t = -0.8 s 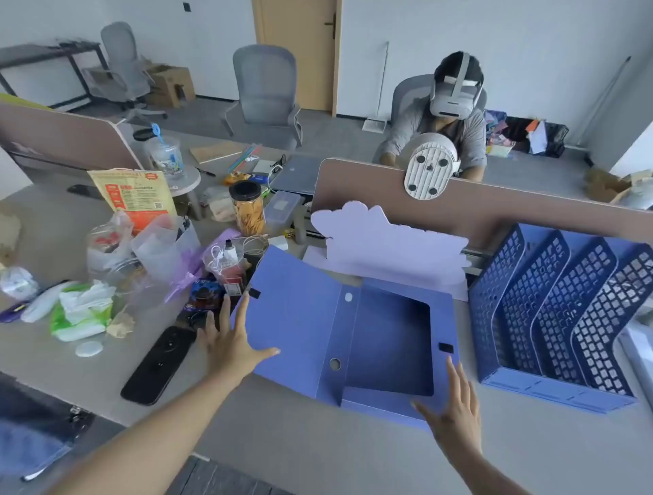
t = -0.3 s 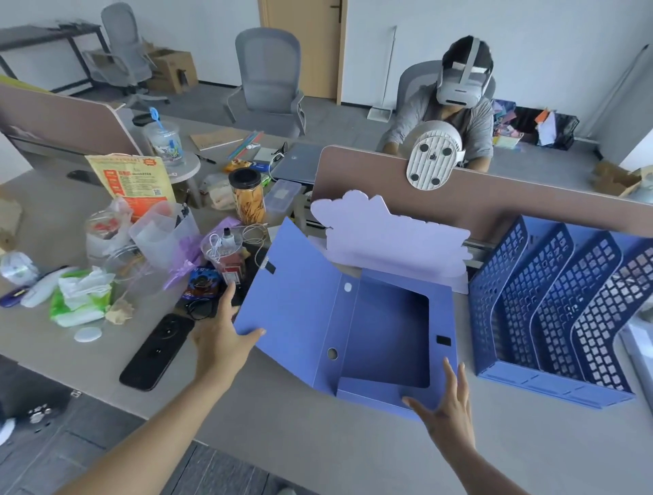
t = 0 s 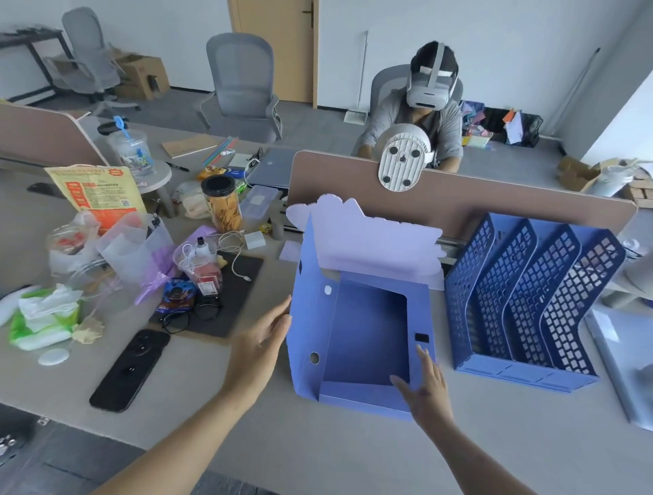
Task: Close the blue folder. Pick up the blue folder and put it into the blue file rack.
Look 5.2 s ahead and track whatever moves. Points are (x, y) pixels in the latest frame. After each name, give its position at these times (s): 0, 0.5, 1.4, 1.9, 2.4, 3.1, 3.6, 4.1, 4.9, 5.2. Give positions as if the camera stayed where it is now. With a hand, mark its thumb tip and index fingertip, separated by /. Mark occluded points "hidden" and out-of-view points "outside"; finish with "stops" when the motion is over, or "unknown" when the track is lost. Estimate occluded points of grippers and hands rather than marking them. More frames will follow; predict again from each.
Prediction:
blue box folder: (357, 335) (375, 332) (390, 339) (391, 341) (390, 340) (377, 332) (419, 292) (545, 304) (579, 269) (563, 249)
left hand: (292, 316)/(295, 298) (363, 339)/(349, 305) (396, 366)/(351, 310) (394, 366)/(352, 310) (394, 366)/(351, 309) (360, 346)/(327, 310) (389, 307)/(368, 260) (496, 287)/(476, 252) (617, 216)/(554, 187) (575, 245)/(545, 195)
right hand: (394, 377)/(416, 347) (402, 315)/(403, 304) (425, 384)/(432, 354) (425, 373)/(438, 342) (425, 367)/(436, 335) (409, 364)/(418, 362) (477, 309)/(473, 311) (584, 322)/(619, 314) (580, 281)/(633, 281) (541, 289)/(582, 291)

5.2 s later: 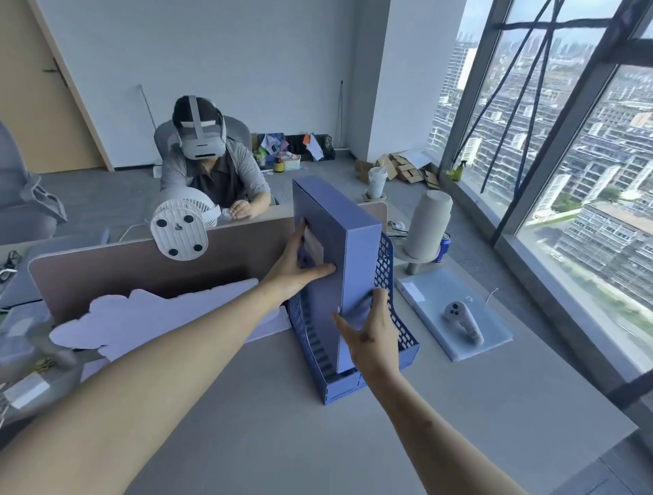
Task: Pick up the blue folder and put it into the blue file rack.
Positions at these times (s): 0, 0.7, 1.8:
blue box folder: (335, 270) (328, 275) (325, 290)
left hand: (338, 267)/(309, 225) (327, 302)/(297, 242) (322, 327)/(300, 263)
right hand: (332, 315)/(361, 301) (329, 330)/(352, 315) (320, 351)/(344, 334)

